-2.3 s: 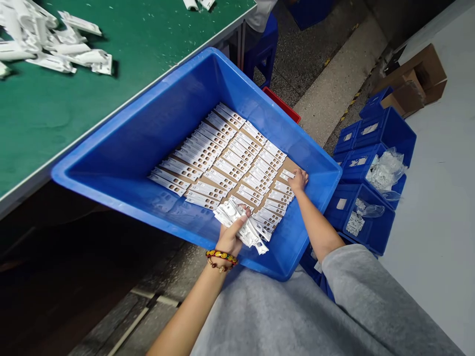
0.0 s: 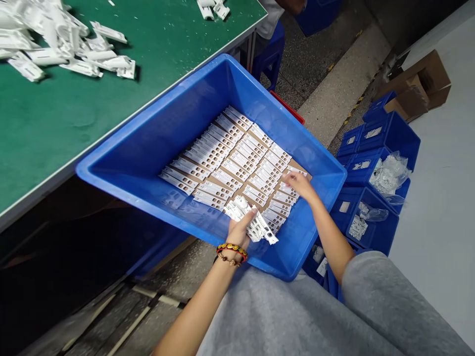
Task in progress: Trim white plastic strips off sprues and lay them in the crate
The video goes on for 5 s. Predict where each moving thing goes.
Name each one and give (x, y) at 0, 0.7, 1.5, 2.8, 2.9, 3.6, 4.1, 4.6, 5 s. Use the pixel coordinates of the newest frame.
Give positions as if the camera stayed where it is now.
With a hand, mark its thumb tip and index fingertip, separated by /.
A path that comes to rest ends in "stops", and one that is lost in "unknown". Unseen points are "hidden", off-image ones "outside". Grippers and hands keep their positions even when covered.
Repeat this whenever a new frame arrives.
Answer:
right hand: (283, 182)/(282, 185) (304, 171)/(301, 174) (300, 171)/(295, 170) (297, 171)/(301, 169) (298, 171)/(302, 168) (290, 180)/(291, 178) (291, 179)/(291, 177) (286, 192)/(286, 189) (290, 186)/(289, 185)

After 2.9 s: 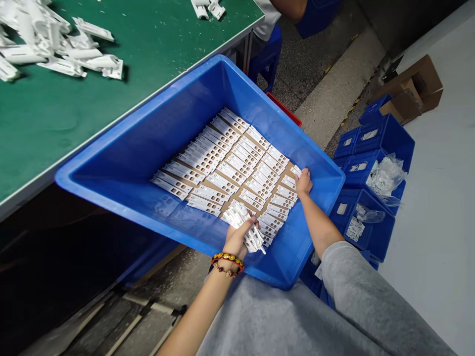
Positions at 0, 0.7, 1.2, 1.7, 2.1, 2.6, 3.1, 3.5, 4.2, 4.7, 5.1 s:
right hand: (296, 174)/(300, 171) (288, 183)/(289, 181) (289, 182)/(289, 180) (285, 195)/(284, 192) (288, 189)/(287, 188) (283, 198)/(284, 196) (282, 198)/(283, 194) (273, 211)/(274, 206) (275, 210)/(275, 204) (277, 211)/(275, 202) (274, 202)/(275, 197)

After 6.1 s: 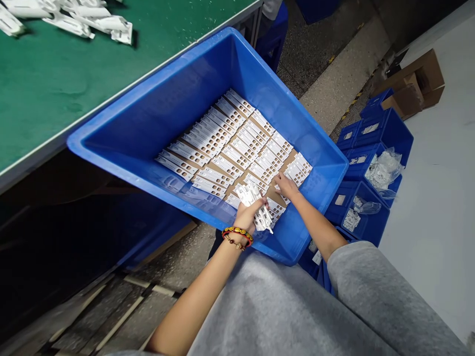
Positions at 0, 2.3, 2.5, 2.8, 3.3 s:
bunch of white plastic strips: (255, 205) (233, 208) (232, 208) (232, 209) (232, 218)
left hand: (269, 200)/(262, 196) (243, 204)/(239, 194) (243, 205)/(239, 194) (243, 206)/(240, 196) (241, 218)/(246, 203)
right hand: (278, 190)/(275, 184) (253, 222)/(254, 217) (257, 221)/(257, 215) (258, 216)/(258, 210) (260, 204)/(256, 202)

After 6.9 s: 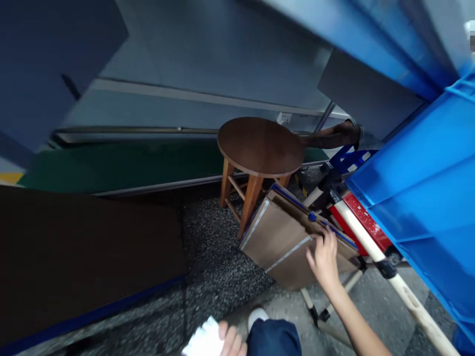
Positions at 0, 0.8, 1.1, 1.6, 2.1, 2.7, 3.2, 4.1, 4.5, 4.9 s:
taped brown cardboard sheet: (293, 244) outside hidden outside outside outside (449, 226) outside stops
white plastic strip: hidden hidden hidden hidden hidden hidden hidden hidden outside (393, 173)

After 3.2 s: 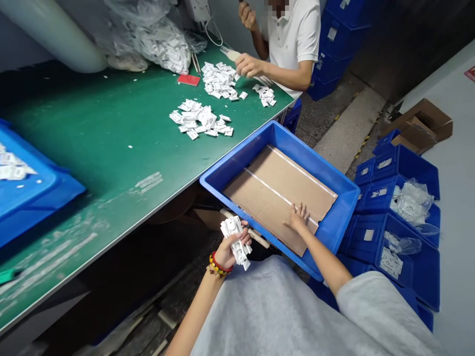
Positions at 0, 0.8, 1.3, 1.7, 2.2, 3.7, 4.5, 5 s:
bunch of white plastic strips: (237, 240) (222, 241) (219, 226) (217, 229) (214, 227) (217, 234) (218, 223) (215, 230)
white plastic strip: hidden hidden (245, 188) (232, 198) (228, 196) stops
left hand: (243, 234)/(247, 221) (231, 233)/(228, 219) (227, 214)/(226, 209) (225, 218)/(224, 218) (223, 216)/(216, 216) (225, 219)/(220, 224) (221, 206)/(224, 212) (219, 213)/(221, 211)
right hand: (283, 221)/(295, 203) (235, 242)/(235, 237) (251, 194)/(250, 195) (238, 198)/(237, 199) (235, 203)/(234, 206) (237, 195)/(236, 194) (239, 194)/(242, 196) (246, 196)/(243, 195)

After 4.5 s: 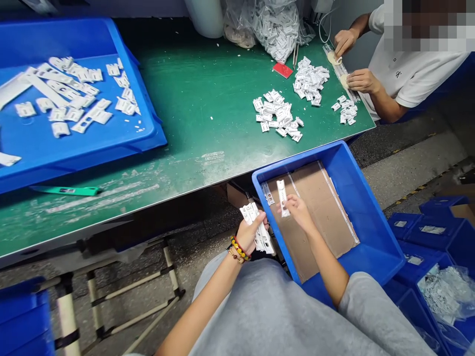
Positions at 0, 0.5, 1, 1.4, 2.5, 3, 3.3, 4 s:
white plastic strip: (283, 198) (278, 185) stops
white plastic strip: hidden hidden hidden hidden hidden hidden (265, 223) (282, 184)
left hand: (267, 214)/(263, 216) (262, 219)/(261, 213) (261, 218)/(259, 218) (262, 218)/(259, 218) (261, 218)/(256, 218) (261, 217)/(255, 217) (266, 215)/(261, 216) (261, 221)/(261, 215)
right hand: (281, 202)/(282, 204) (279, 199)/(277, 196) (279, 193)/(275, 191) (282, 195)/(278, 196) (276, 191)/(278, 190) (275, 185)/(275, 187) (266, 226)/(269, 226) (283, 186)/(284, 184)

